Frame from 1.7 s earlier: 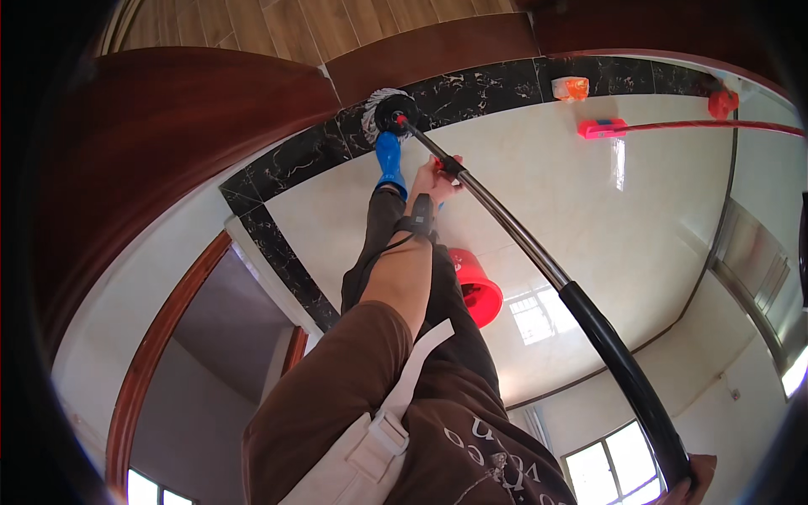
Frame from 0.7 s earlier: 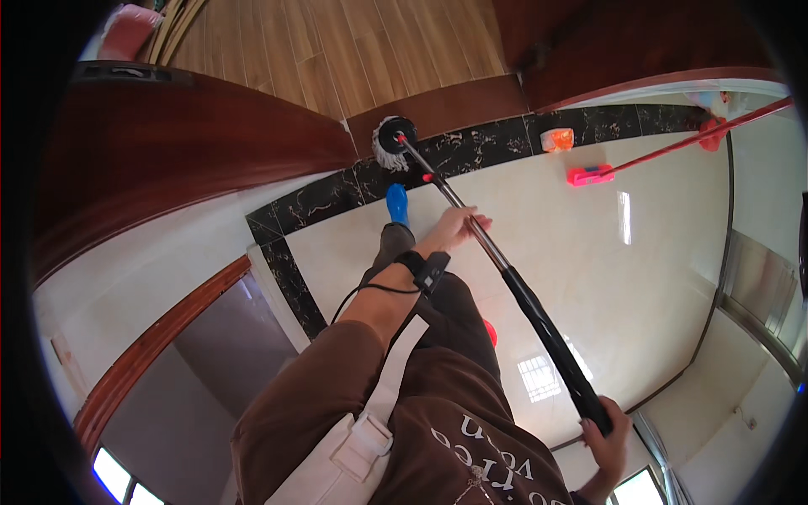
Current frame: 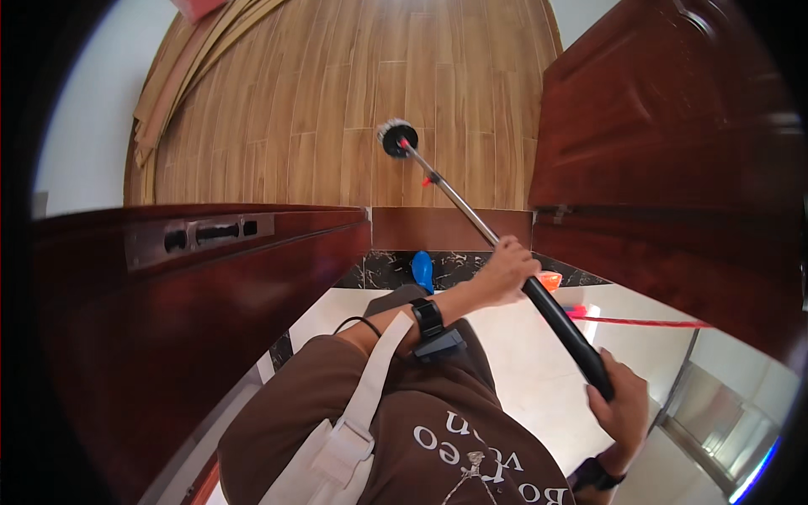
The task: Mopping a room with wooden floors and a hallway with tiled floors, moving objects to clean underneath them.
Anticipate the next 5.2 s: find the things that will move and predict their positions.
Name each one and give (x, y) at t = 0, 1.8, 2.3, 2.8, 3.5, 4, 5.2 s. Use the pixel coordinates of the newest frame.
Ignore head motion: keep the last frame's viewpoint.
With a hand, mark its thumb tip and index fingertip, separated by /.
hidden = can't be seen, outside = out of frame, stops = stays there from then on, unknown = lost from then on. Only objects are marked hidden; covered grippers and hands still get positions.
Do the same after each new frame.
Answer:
spin mop with black grip: (484, 231) (329, 12) outside outside (196, 25) (187, 29) (124, 141)
left hand: (528, 290)/(530, 276) (372, 25)/(369, 21) outside outside (228, 8)/(228, 9) outside (140, 112)/(135, 114)
right hand: (589, 391)/(604, 352) outside outside outside outside outside (119, 80)/(117, 93)

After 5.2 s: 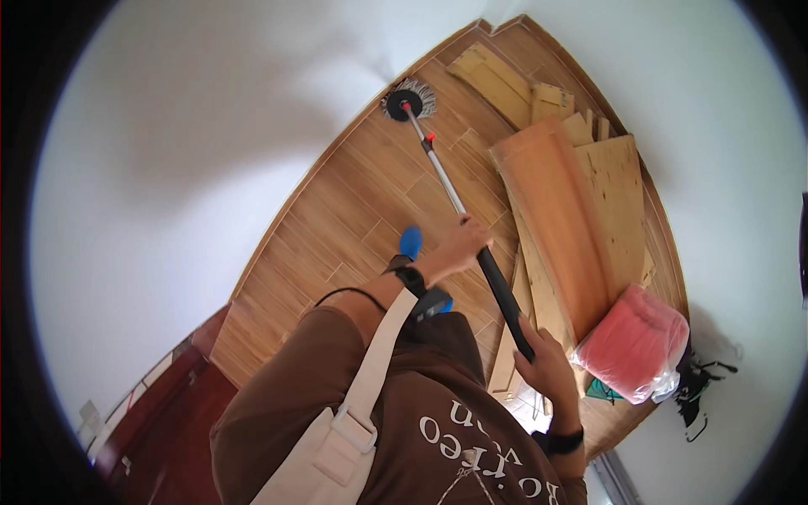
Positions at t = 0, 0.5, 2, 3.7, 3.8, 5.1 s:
spin mop with black grip: (454, 199) (352, 261) (283, 356) (294, 435) (299, 441) (378, 499)
left hand: (479, 254)/(486, 249) (395, 271)/(398, 256) (321, 333)/(321, 330) (319, 412)/(318, 411) (328, 419)/(326, 419) (380, 474)/(381, 473)
right hand: (517, 355)/(522, 316) (479, 307)/(470, 280) (345, 412)/(341, 400) (342, 492)/(342, 492) (348, 499)/(348, 499) outside

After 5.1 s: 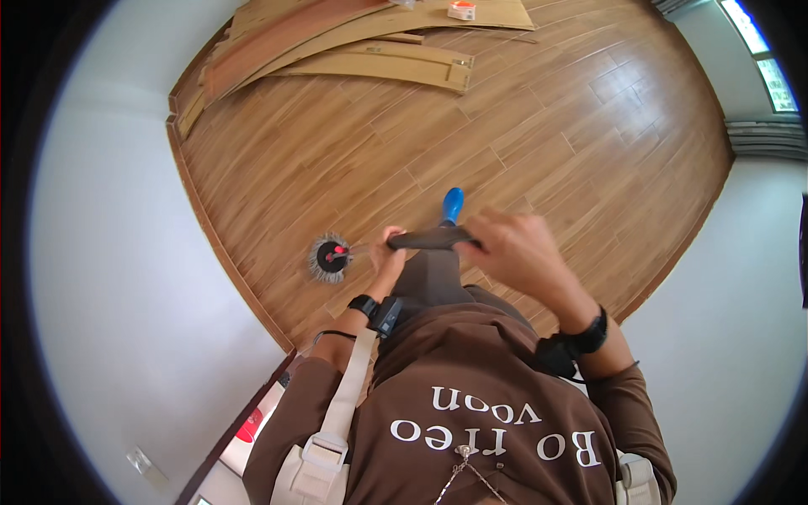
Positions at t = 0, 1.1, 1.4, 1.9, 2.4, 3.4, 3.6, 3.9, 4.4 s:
spin mop with black grip: (379, 245) (561, 112) (648, 124) (629, 56) (675, 39) outside outside outside outside
left hand: (405, 238)/(403, 236) (549, 141)/(557, 137) (649, 160)/(653, 156) (616, 82)/(617, 81) (675, 66)/(675, 68) (662, 11)/(658, 8) outside outside outside
right hand: (464, 251)/(483, 242) (661, 167)/(666, 158) (743, 191)/(745, 186) (698, 107)/(702, 104) (736, 79)/(738, 75) (713, 11)/(713, 6) outside outside unknown

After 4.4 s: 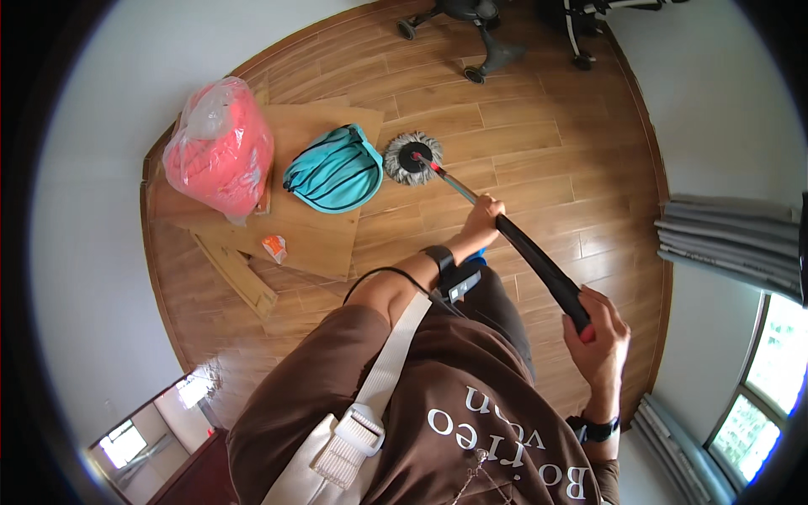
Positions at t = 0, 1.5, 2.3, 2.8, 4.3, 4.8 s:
spin mop with black grip: (473, 198) (265, 52) (292, 135) (301, 145) (308, 60) (363, 164)
left hand: (501, 219)/(499, 219) (267, 55)/(267, 55) (286, 148)/(278, 152) (299, 155)/(291, 161) (312, 74)/(308, 79) (390, 203)/(382, 203)
right hand: (569, 316)/(583, 296) (358, 30)/(354, 25) (402, 119)/(391, 119) (397, 130)/(393, 121) outside (357, 18)/(356, 19)

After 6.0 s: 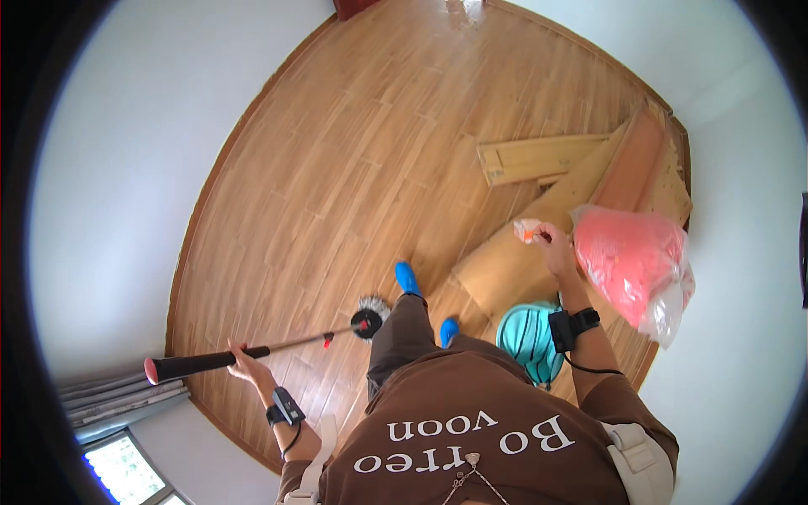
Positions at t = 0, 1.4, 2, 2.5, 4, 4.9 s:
spin mop with black grip: (280, 347) (340, 3) outside outside outside outside
left hand: (229, 338)/(237, 343) outside outside outside outside outside
right hand: (536, 235)/(538, 235) outside outside outside outside outside

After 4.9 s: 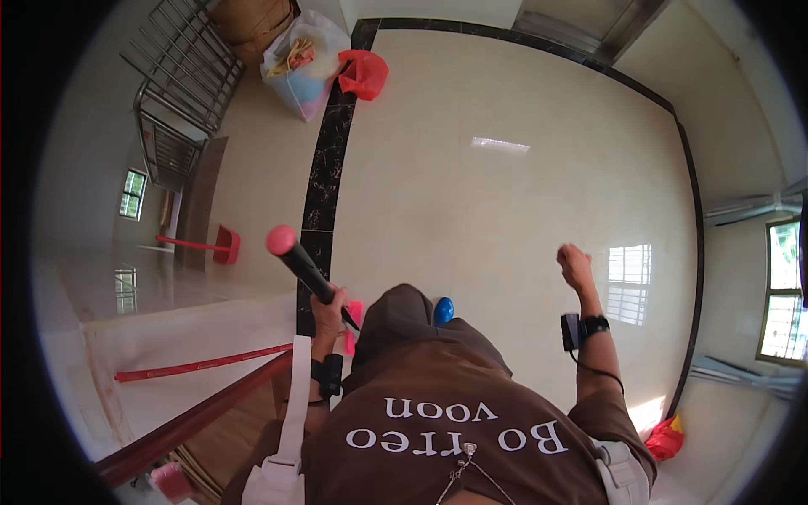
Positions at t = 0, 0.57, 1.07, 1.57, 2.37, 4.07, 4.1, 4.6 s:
spin mop with black grip: (331, 300) (284, 143) (276, 82) (293, 130) (320, 166) (289, 45) (300, 45) (345, 50)
left hand: (342, 290)/(340, 297) (274, 128)/(276, 134) (244, 89)/(246, 93) (224, 103)/(231, 101) (213, 112)/(229, 107) (292, 33)/(287, 41) (302, 28)/(295, 34) (363, 21)/(359, 25)
right hand: (563, 258)/(562, 259) (486, 81)/(482, 82) (386, 42)/(385, 42) (358, 69)/(358, 68) (402, 73)/(404, 75) outside outside outside

